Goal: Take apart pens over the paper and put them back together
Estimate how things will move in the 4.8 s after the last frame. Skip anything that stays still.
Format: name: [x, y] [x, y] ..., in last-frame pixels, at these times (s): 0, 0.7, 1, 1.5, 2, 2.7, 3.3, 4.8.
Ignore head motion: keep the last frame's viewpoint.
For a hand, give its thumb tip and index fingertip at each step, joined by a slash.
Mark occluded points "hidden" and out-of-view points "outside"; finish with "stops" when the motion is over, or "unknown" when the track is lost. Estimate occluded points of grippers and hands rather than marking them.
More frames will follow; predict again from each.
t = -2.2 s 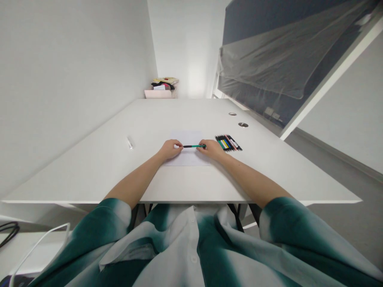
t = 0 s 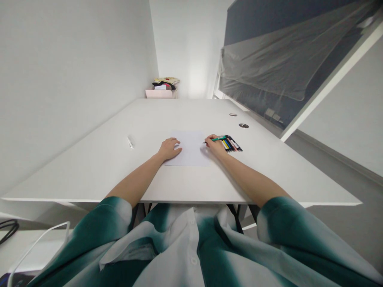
green and black pen: [215, 140] [210, 142] [211, 142] [212, 141] [202, 144] [199, 142] [195, 151] hidden
left hand: [180, 149]/[180, 145] [180, 149]/[179, 146] [180, 150]/[179, 145] [182, 149]/[182, 143] [189, 147]/[192, 148] [187, 147]/[188, 148] [184, 148]/[186, 148] [181, 147]/[183, 143]
right hand: [206, 139]/[207, 141] [202, 145]/[204, 148] [203, 145]/[205, 147] [201, 140]/[203, 144] [198, 135]/[194, 144] [207, 130]/[198, 143] [197, 154]/[195, 152] unknown

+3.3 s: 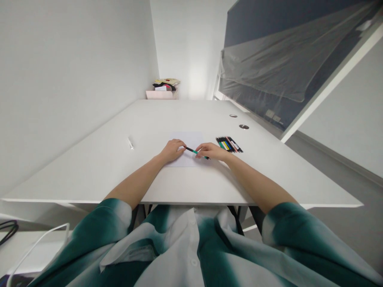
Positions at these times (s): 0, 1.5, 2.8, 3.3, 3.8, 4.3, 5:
green and black pen: [195, 152] hidden [219, 143] stops
left hand: [185, 149]/[187, 149] [181, 148]/[183, 144] [181, 148]/[183, 145] [179, 150]/[179, 146] [179, 150]/[179, 146] [161, 140]/[159, 136] [137, 143]/[133, 139]

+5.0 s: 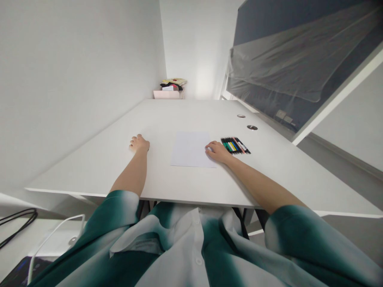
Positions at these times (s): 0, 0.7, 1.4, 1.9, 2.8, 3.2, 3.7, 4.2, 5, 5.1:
white pen: [134, 144] [173, 138] [194, 146] [197, 146] stops
left hand: [145, 141]/[141, 137] [175, 139]/[179, 138] [193, 144]/[192, 140] [188, 147]/[190, 145] [185, 147]/[183, 145] stops
right hand: [206, 151]/[205, 149] [206, 150]/[204, 147] [198, 153]/[195, 149] [206, 148]/[205, 148] [207, 148]/[209, 146] stops

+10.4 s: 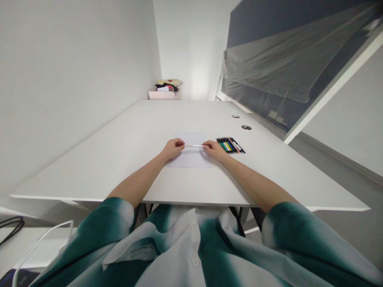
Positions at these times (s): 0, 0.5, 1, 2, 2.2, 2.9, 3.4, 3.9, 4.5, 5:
white pen: [193, 145] [194, 147] [194, 147] [193, 148] [192, 148] [193, 149] [193, 149] [192, 149] [195, 150] [202, 148]
left hand: [184, 147]/[184, 145] [186, 144]/[184, 151] [188, 147]/[185, 148] [187, 144]/[183, 152] [186, 143]/[183, 153] [186, 145]/[183, 155] [187, 149]/[186, 150] [185, 145]/[183, 154] [193, 154]/[195, 149] [185, 149]/[187, 149]
right hand: [203, 147]/[201, 147] [201, 145]/[202, 153] [202, 146]/[202, 153] [200, 152]/[199, 149] [198, 151]/[197, 150] [198, 151]/[195, 151] [199, 152]/[197, 150] [200, 152]/[197, 148] [197, 152]/[194, 150] [205, 150]/[199, 146]

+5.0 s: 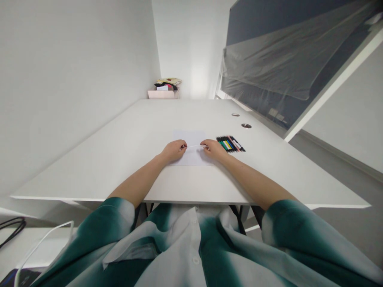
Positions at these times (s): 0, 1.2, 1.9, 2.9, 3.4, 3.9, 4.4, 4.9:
small white pen end piece: [186, 147] [182, 147] stops
left hand: [185, 148]/[187, 148] [183, 150]/[184, 147] [183, 147]/[183, 147] [174, 144]/[174, 145] [174, 144]/[174, 145] [174, 144]/[174, 143] [174, 146]/[175, 145] [177, 147]/[179, 145]

